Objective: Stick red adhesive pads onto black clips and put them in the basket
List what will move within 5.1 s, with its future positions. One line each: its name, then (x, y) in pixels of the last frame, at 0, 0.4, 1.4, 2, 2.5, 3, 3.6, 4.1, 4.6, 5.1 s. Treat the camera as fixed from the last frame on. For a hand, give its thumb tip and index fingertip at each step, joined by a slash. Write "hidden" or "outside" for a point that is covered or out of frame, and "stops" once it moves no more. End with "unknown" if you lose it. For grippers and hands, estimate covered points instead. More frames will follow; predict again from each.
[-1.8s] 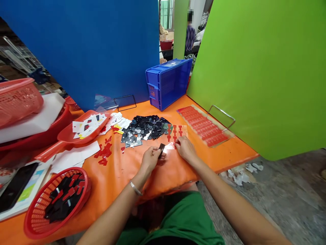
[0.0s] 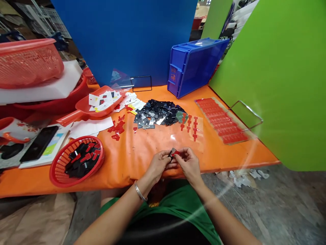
black clip: (173, 153) (172, 154) (172, 154) (172, 155) (172, 155) (174, 154) (150, 144) hidden hidden hidden
red adhesive pad: (176, 153) (176, 153) (174, 152) (173, 153) (173, 153) (175, 153) (152, 141) hidden hidden hidden
black clip: hidden hidden hidden hidden hidden hidden hidden hidden (146, 129) (157, 149)
left hand: (173, 158)/(174, 153) (173, 158)/(174, 153) (174, 155)/(175, 153) (174, 155)/(175, 154) (175, 155)/(175, 155) (175, 155)/(175, 155) (147, 144)/(151, 142) (74, 153)/(76, 147) (139, 146)/(139, 142) (157, 144)/(158, 147)
right hand: (175, 153)/(179, 153) (174, 154)/(177, 153) (175, 155)/(176, 154) (177, 151)/(177, 152) (176, 151)/(180, 149) (178, 147)/(178, 158) (174, 152)/(174, 156) (154, 131)/(151, 132) (147, 132)/(148, 132) (188, 140)/(186, 141)

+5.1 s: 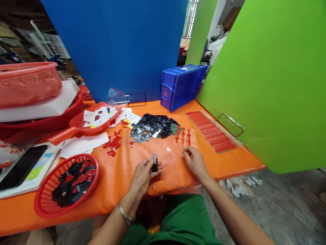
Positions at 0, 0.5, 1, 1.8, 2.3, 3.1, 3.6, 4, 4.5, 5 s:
black clip: (155, 163) (178, 148) (182, 146) (174, 166) (171, 168) stops
red adhesive pad: (190, 144) (190, 144) (190, 146) (179, 165) (173, 170) stops
left hand: (155, 158)/(156, 161) (182, 146)/(180, 145) (184, 145)/(184, 143) (175, 171)/(176, 165) (173, 174)/(173, 168) (173, 174)/(174, 168) (172, 174)/(174, 168) (174, 174)/(174, 168) stops
right hand: (183, 152)/(182, 153) (192, 146)/(190, 147) (192, 147)/(191, 148) (179, 165)/(183, 164) (173, 168)/(177, 168) stops

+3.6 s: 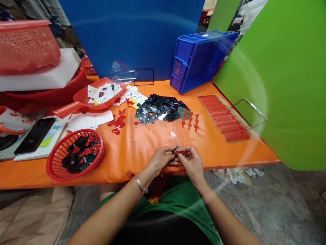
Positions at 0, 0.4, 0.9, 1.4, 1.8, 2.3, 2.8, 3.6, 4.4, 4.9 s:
red adhesive pad: (178, 152) (178, 153) (178, 152) (178, 152) (177, 152) (177, 152) (177, 150) (175, 148) (177, 150) (172, 148)
left hand: (177, 157)/(179, 151) (178, 157)/(178, 151) (178, 156)/(179, 151) (178, 155)/(179, 151) (178, 156)/(179, 151) (178, 156)/(178, 151) (177, 152)/(178, 150) (179, 152)/(178, 150) (179, 152)/(180, 152) (173, 149)/(176, 149)
right hand: (177, 152)/(181, 152) (178, 152)/(181, 152) (178, 152)/(181, 151) (177, 151)/(181, 152) (178, 151)/(181, 151) (177, 152)/(181, 151) (179, 152)/(180, 151) (178, 147)/(181, 149) (180, 144)/(181, 154) (181, 141)/(179, 151)

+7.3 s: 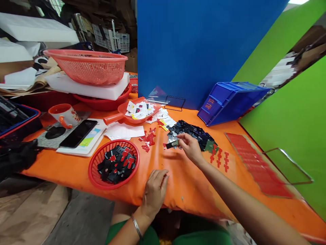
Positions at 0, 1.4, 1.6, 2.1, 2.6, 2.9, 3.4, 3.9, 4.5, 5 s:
black clip: (172, 144) (201, 173) (210, 157) (206, 155) (206, 172) (202, 179) stops
red adhesive pad: (212, 159) (212, 159) (212, 159) (217, 157) (211, 174) (203, 181) stops
left hand: (165, 177)/(169, 171) (207, 169)/(200, 170) (213, 155)/(209, 156) (209, 152)/(209, 152) (207, 177)/(207, 171) (202, 188)/(203, 180) stops
right hand: (179, 139)/(176, 138) (216, 159)/(214, 159) (217, 159)/(215, 159) (223, 158)/(223, 160) (219, 173)/(221, 174) (207, 182)/(210, 182) (205, 183)/(207, 182) stops

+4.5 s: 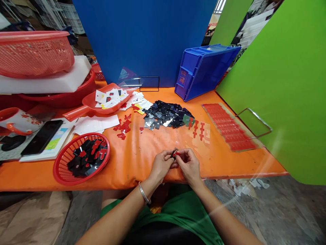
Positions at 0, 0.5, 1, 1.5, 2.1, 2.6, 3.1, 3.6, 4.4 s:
black clip: (174, 153) (174, 153) (174, 152) (175, 155) (175, 154) (175, 155) (170, 149) (82, 145) hidden
red adhesive pad: (177, 154) (177, 154) (176, 154) (177, 153) (176, 151) (176, 153) (172, 147) hidden hidden
left hand: (176, 159)/(177, 153) (176, 158)/(177, 153) (177, 155)/(177, 153) (178, 155)/(177, 153) (179, 155)/(177, 153) (179, 156)/(178, 154) (170, 150)/(169, 151) (90, 143)/(92, 138) (146, 149)/(143, 142)
right hand: (177, 154)/(179, 154) (177, 154)/(179, 154) (178, 156)/(178, 154) (179, 150)/(180, 152) (178, 150)/(180, 152) (178, 149)/(178, 154) (172, 142)/(173, 150) (149, 126)/(150, 125) (159, 141)/(158, 144)

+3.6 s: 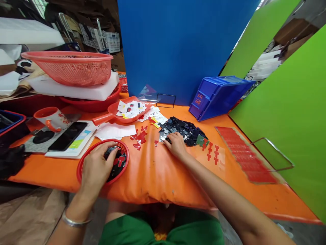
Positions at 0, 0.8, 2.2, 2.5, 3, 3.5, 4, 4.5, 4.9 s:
black clip: hidden (170, 157) (204, 149) (203, 150) (193, 177) stops
red adhesive pad: (209, 157) (209, 157) hidden (226, 154) (203, 176) (198, 178) stops
left hand: (118, 149)/(118, 144) (166, 164)/(161, 156) (205, 148)/(207, 149) (204, 148)/(207, 149) (196, 184)/(198, 176) (193, 186)/(197, 178) (193, 185)/(196, 177) (195, 186)/(197, 178) (196, 181)/(197, 178)
right hand: (165, 140)/(165, 139) (179, 158)/(175, 160) (215, 156)/(212, 156) (223, 154)/(223, 156) (203, 176)/(206, 176) (196, 178)/(200, 178) (196, 177)/(199, 178) stops

